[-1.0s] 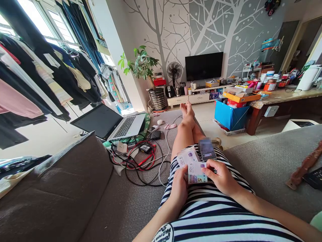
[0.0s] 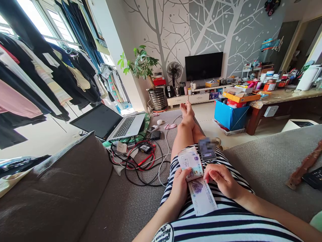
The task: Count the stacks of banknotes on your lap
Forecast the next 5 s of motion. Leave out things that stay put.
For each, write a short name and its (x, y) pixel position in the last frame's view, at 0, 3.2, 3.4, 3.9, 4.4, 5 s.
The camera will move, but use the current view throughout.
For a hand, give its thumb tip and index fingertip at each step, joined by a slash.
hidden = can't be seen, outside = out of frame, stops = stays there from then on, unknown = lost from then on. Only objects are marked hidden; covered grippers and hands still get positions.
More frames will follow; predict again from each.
smartphone: (207, 149) (219, 139) (218, 139) (217, 139) (216, 152) (214, 153)
right hand: (210, 171)/(207, 183) (229, 144)/(225, 142) (229, 144)/(225, 144) (228, 145)/(225, 145) (222, 149)/(221, 153) (218, 147)/(219, 148)

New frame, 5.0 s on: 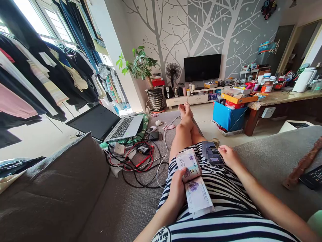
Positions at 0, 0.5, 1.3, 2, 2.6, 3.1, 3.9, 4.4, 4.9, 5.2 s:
left hand: (187, 167)/(191, 164) (192, 170)/(195, 167) (185, 166)/(191, 165) (189, 167)/(193, 165) (189, 168)/(192, 166) stops
right hand: (217, 148)/(218, 149) (200, 165)/(207, 172) (201, 183)/(200, 184) (203, 183)/(200, 186) (209, 183)/(206, 186) (202, 169)/(208, 176) (202, 182)/(203, 185) (204, 181)/(203, 185) (205, 182)/(201, 184) (209, 183)/(203, 190)

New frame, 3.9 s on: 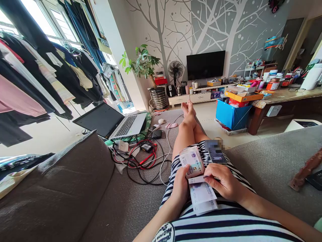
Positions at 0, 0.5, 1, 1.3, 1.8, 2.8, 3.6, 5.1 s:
stack of purple 5-yuan banknotes: (196, 177) (196, 177) (196, 178) (197, 178) (198, 171) (199, 177) stops
left hand: (189, 166)/(194, 167) (191, 166)/(194, 164) (190, 166)/(195, 164) (189, 166)/(194, 164) (194, 166)/(199, 162) (196, 169)/(196, 165) (189, 165)/(194, 163) (194, 167)/(195, 163)
right hand: (206, 180)/(206, 183) (207, 179)/(206, 183) (208, 180)/(205, 182) (213, 181)/(207, 188) (199, 172)/(207, 166) (203, 164)/(210, 170) (205, 177)/(202, 178) (207, 169)/(213, 176)

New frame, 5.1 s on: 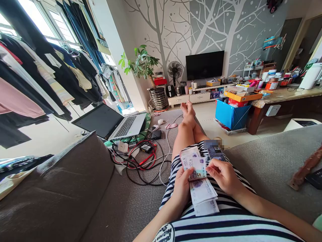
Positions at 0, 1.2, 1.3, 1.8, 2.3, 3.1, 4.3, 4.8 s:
right hand: (206, 169)/(212, 176) (204, 181)/(207, 183) (205, 181)/(207, 183) (207, 182)/(203, 183) (208, 184)/(205, 186) (207, 172)/(210, 177) (206, 184)/(206, 185) (208, 186)/(205, 188)

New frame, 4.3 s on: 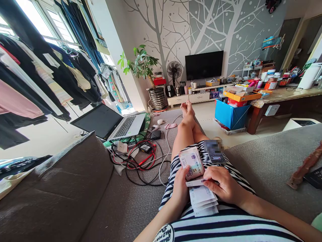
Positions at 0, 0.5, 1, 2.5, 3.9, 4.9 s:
right hand: (205, 184)/(205, 185) (207, 186)/(205, 188) (209, 170)/(211, 179) (204, 182)/(203, 183) (199, 172)/(206, 172) (203, 169)/(209, 174)

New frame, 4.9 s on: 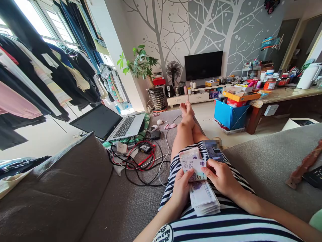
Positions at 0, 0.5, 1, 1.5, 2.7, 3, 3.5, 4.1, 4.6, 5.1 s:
left hand: (193, 169)/(195, 165) (187, 166)/(192, 166) (190, 166)/(194, 165) unknown
right hand: (202, 168)/(208, 174) (203, 174)/(208, 180) (205, 184)/(203, 185) (206, 186)/(202, 188) (207, 190)/(203, 190) (208, 189)/(204, 191) (208, 191)/(206, 192) (202, 169)/(208, 175) (203, 176)/(207, 180) (205, 186)/(203, 187)

